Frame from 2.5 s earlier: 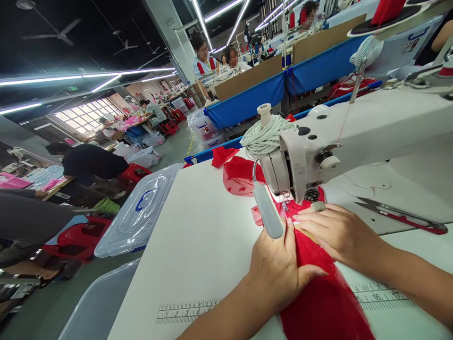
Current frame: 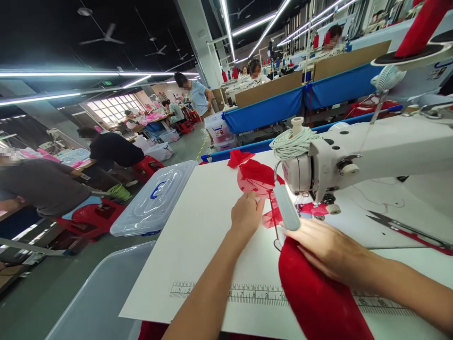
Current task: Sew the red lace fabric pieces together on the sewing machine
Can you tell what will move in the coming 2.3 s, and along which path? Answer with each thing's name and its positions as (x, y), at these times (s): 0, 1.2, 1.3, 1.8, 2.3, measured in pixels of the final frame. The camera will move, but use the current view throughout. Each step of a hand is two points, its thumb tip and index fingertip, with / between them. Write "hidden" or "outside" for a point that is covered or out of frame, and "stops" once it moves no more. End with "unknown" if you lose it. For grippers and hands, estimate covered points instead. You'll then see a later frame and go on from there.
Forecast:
sheer red patterned mesh piece: (256, 179) (260, 197) (260, 199) (260, 202) (260, 204)
left hand: (258, 202)/(259, 206) (276, 205)/(274, 199) (278, 208)/(275, 198) (252, 189)/(254, 192) (251, 190)/(257, 188)
right hand: (301, 241)/(285, 240) (284, 245)/(285, 257) (284, 246)/(285, 258) (284, 248)/(279, 255) (284, 249)/(279, 257)

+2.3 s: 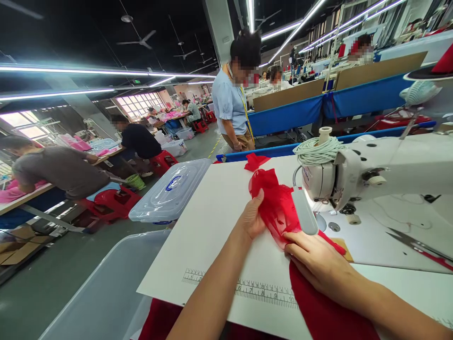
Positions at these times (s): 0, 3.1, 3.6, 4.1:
sheer red patterned mesh piece: (275, 205) (281, 189) stops
left hand: (267, 191)/(273, 190) (264, 166)/(259, 163) (262, 243)/(263, 230) outside

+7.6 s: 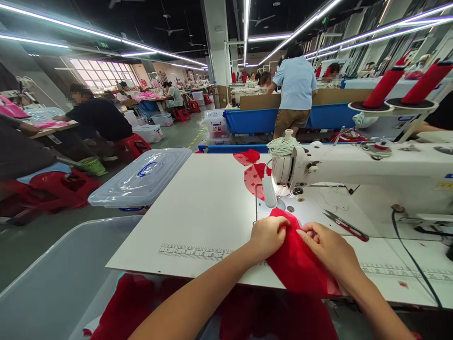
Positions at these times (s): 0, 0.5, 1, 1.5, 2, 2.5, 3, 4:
red lace and mesh fabric panel: (296, 257) (295, 253) (297, 252) (292, 253) (295, 250) (287, 245) (293, 242) (291, 237)
left hand: (282, 229)/(291, 229) (283, 224)/(280, 228) (280, 226)/(281, 224) (275, 227)/(278, 217) (277, 229)/(275, 229) (254, 219)/(262, 221) (276, 221)/(276, 221) (274, 226)/(277, 213)

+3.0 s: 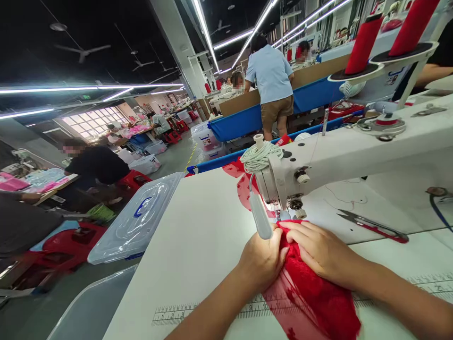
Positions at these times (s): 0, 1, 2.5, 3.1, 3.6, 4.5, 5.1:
left hand: (284, 244)/(284, 242) (284, 251)/(283, 231) (277, 244)/(279, 236) (300, 275)/(285, 240) (300, 278)/(287, 236) (296, 263)/(287, 240) (298, 268)/(287, 241)
right hand: (303, 245)/(286, 243) (304, 238)/(292, 240) (295, 238)/(288, 238) (308, 243)/(292, 241) (309, 242)/(292, 239) (303, 242)/(294, 246) (303, 245)/(296, 250)

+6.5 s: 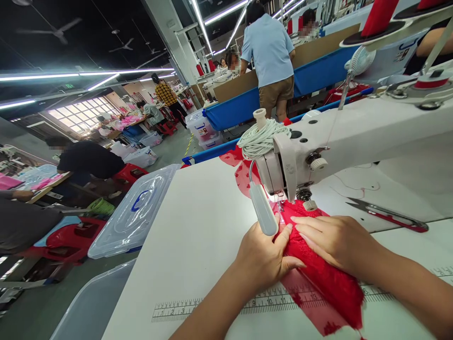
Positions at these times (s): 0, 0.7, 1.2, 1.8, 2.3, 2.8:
red lace and mesh fabric panel: (316, 271) (312, 263) (312, 263) (309, 258) (302, 256) (301, 256)
left hand: (309, 268)/(289, 228) (307, 267)/(288, 226) (308, 264)/(289, 223) (304, 255)/(288, 219) (251, 218)/(258, 204) (279, 269)/(279, 277)
right hand: (308, 232)/(300, 236) (307, 236)/(293, 233) (309, 234)/(297, 234) (312, 229)/(293, 227) (314, 233)/(293, 237) (328, 275)/(300, 250)

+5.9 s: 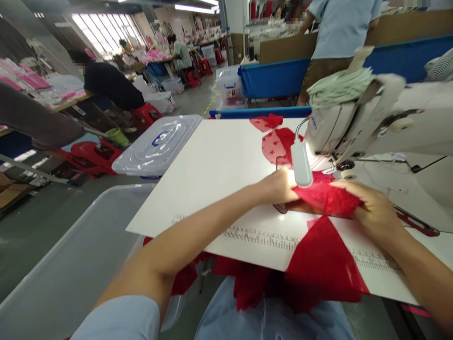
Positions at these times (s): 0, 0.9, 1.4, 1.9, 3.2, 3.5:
red lace and mesh fabric panel: (322, 195) (308, 210) (310, 213) stops
left hand: (302, 191)/(297, 196) (305, 220)/(305, 203) (317, 236)/(307, 204) (318, 226)/(306, 203) (318, 225)/(304, 194) (321, 231)/(305, 195)
right hand: (334, 196)/(324, 190) (335, 204)/(321, 209) (330, 202)/(318, 208) (329, 199)/(316, 205) (328, 196)/(315, 202) (327, 193)/(321, 204)

